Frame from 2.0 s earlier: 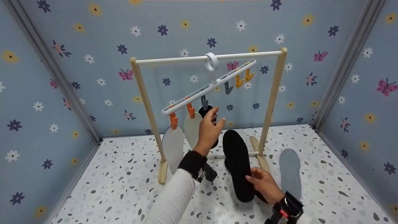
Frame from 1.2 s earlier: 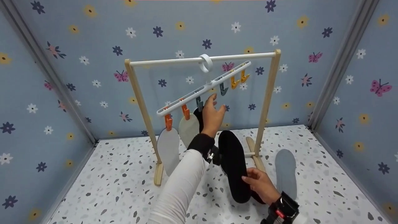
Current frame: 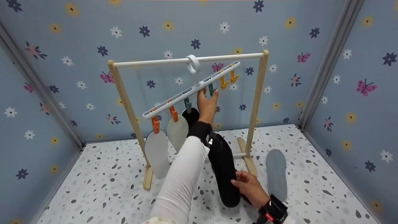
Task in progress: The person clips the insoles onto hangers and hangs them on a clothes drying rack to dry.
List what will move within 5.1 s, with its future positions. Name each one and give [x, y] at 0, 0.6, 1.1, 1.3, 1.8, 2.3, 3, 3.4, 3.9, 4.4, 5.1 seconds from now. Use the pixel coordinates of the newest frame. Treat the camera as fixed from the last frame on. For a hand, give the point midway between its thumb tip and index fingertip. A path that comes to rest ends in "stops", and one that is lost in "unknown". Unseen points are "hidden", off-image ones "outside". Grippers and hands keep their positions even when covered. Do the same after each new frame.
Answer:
black insole: [224, 169] [223, 167] [224, 162] [224, 160] [224, 156] [224, 152] [223, 146] [222, 145] [222, 145] [221, 143] [220, 142]
left hand: [206, 84] [210, 85] [210, 87] [210, 88] [209, 88] [209, 89] [209, 90] [209, 90] stops
right hand: [227, 176] [226, 173] [226, 169] [226, 167] [225, 163] [224, 160] [224, 154] [223, 153] [223, 154] [222, 151] [220, 149]

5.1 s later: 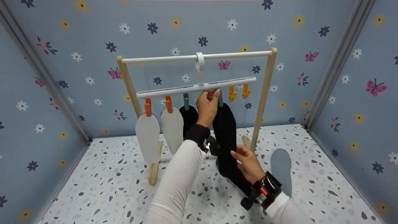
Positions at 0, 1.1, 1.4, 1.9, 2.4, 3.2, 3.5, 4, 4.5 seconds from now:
black insole: [226, 139] [224, 139] [220, 137] [217, 135] [215, 134] [213, 136] [212, 136] [217, 127] [217, 127]
left hand: [214, 90] [216, 90] [215, 91] [214, 92] [214, 93] [211, 95] [209, 95] [211, 99] [223, 104]
right hand: [226, 147] [229, 150] [229, 151] [235, 158] [236, 163] [236, 166] [237, 168] [242, 169] [241, 177]

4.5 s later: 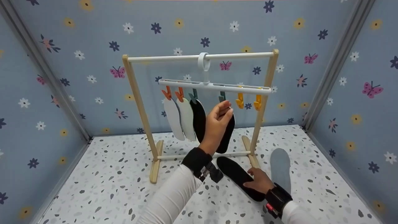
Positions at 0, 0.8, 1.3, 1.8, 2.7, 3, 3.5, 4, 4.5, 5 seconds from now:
black insole: [241, 178] [241, 178] [241, 179] [241, 181] [248, 166] [247, 161] [247, 154] [247, 151] [246, 150] [244, 148]
left hand: [226, 103] [236, 98] [237, 92] [235, 90] [236, 96] [236, 96] [234, 98] stops
right hand: [242, 176] [242, 180] [243, 180] [244, 181] [251, 171] [249, 167] [250, 162] [250, 159] [248, 156] [247, 155]

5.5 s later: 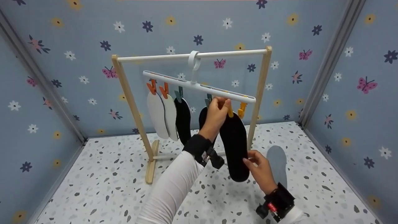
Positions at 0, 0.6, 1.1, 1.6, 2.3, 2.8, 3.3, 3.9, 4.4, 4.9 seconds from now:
black insole: [235, 146] [233, 147] [230, 146] [225, 141] [224, 142] [222, 141] [233, 144] stops
left hand: [224, 98] [222, 100] [220, 101] [219, 101] [218, 104] [218, 106] [216, 107] [228, 110] [237, 106] [244, 100]
right hand: [238, 153] [237, 155] [237, 159] [238, 162] [244, 165] [247, 166] [256, 166] [273, 166] [276, 171] [276, 172]

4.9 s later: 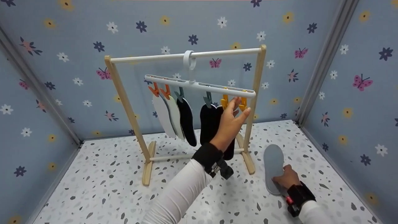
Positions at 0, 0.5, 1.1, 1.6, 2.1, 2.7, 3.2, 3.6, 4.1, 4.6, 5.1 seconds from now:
gray insole: [274, 169] [272, 169] [270, 169] [258, 160] [253, 155] [248, 157] [248, 156] [248, 155] [247, 152] stops
left hand: [239, 99] [238, 97] [235, 103] stops
right hand: [274, 172] [277, 172] [270, 172] [261, 165] [256, 165] [252, 166] [251, 165] [252, 164] [250, 161] [248, 160] [252, 159]

